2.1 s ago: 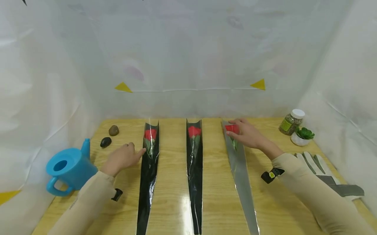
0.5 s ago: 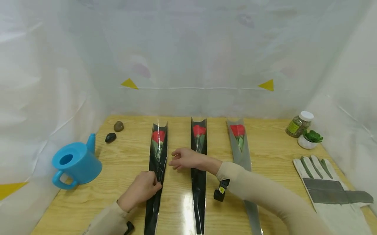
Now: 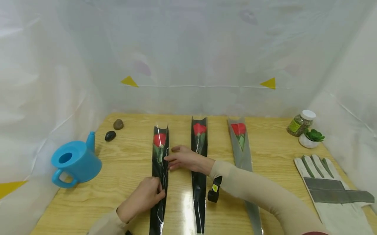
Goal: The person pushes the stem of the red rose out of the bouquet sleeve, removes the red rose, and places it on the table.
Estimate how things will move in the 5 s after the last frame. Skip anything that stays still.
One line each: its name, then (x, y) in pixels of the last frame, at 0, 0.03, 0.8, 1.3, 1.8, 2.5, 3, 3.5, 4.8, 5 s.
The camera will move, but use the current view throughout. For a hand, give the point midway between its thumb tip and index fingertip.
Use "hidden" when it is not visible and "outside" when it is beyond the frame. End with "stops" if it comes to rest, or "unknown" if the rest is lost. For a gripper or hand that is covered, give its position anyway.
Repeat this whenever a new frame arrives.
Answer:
red rose with short stem: (159, 148) (159, 148) (170, 135) (188, 118) (195, 116) (202, 119) (206, 120) (209, 119) (227, 102) (228, 105)
black plastic bouquet sleeve: (160, 176) (160, 176) (163, 167) (177, 149) (183, 145) (185, 145) (185, 144) (184, 146) (195, 141) (195, 141)
left hand: (163, 193) (163, 193) (163, 172) (173, 185) (173, 180) (173, 178) (171, 173) (173, 173) (176, 181) (177, 180)
right hand: (170, 153) (169, 154) (177, 150) (188, 132) (196, 122) (195, 130) (192, 138) (188, 143) (205, 132) (206, 134)

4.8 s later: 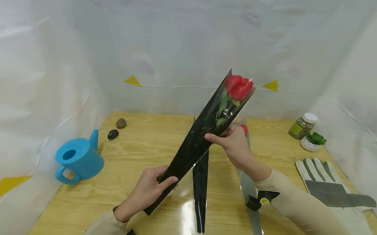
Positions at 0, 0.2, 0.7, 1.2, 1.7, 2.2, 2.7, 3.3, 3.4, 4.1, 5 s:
red rose with short stem: (230, 102) (231, 105) (220, 111) (212, 113) (216, 115) (217, 117) (220, 118) (234, 114) (234, 114) (218, 117) (215, 119)
black plastic bouquet sleeve: (198, 140) (197, 141) (193, 142) (190, 143) (191, 144) (190, 148) (191, 146) (191, 145) (191, 145) (187, 155) (184, 159)
left hand: (178, 180) (179, 179) (185, 170) (181, 171) (182, 172) (181, 176) (183, 171) (183, 171) (183, 171) (183, 172) (188, 170)
right hand: (207, 132) (209, 134) (200, 140) (207, 129) (202, 136) (197, 145) (196, 150) (206, 136) (206, 136) (203, 145) (190, 156)

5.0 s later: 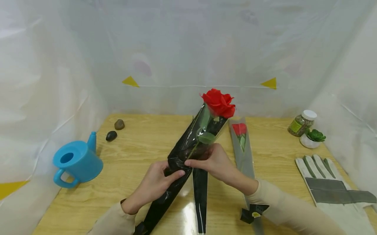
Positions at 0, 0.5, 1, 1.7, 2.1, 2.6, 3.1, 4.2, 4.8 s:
red rose with short stem: (213, 119) (218, 111) (218, 111) (211, 111) (216, 109) (222, 108) (213, 118) (253, 107) (251, 107)
black plastic bouquet sleeve: (183, 159) (184, 157) (184, 157) (183, 162) (184, 161) (185, 160) (179, 166) (177, 173) (162, 172)
left hand: (187, 171) (186, 172) (188, 171) (188, 170) (188, 171) (186, 173) (185, 180) (182, 180) (168, 169)
right hand: (189, 156) (195, 151) (201, 143) (192, 156) (194, 154) (197, 151) (205, 140) (262, 97) (261, 98)

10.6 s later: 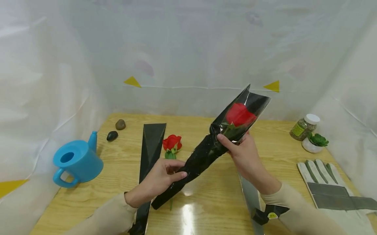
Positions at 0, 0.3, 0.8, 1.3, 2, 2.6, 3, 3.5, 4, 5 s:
red rose with long leafy stem: (232, 125) (233, 125) (237, 127) (247, 120) (255, 110) (254, 111) (253, 110) (259, 106) (264, 100) (264, 100)
black plastic bouquet sleeve: (211, 148) (210, 147) (209, 149) (213, 146) (220, 144) (217, 143) (214, 144) (216, 142) (221, 140) (221, 138)
left hand: (190, 171) (192, 171) (195, 169) (201, 166) (196, 177) (194, 174) (196, 172) (196, 173) (191, 182) (192, 183)
right hand: (223, 128) (221, 133) (214, 143) (220, 137) (230, 130) (224, 134) (217, 138) (220, 135) (229, 136) (239, 121)

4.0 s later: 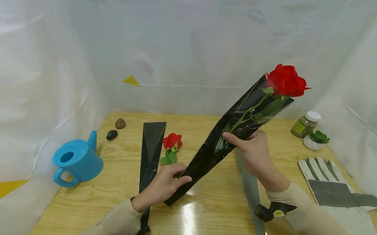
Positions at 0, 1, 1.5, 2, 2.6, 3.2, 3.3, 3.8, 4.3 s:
red rose with long leafy stem: (265, 98) (266, 98) (264, 100) (262, 100) (262, 92) (290, 77) (289, 77) (274, 91) (253, 99)
black plastic bouquet sleeve: (221, 139) (222, 137) (220, 137) (218, 140) (214, 144) (222, 138) (222, 138) (212, 147) (202, 161)
left hand: (191, 181) (193, 182) (195, 178) (196, 176) (199, 172) (183, 186) (183, 186) (187, 178) (199, 177)
right hand: (230, 135) (240, 119) (235, 120) (231, 124) (222, 127) (247, 122) (246, 121) (230, 126) (220, 133)

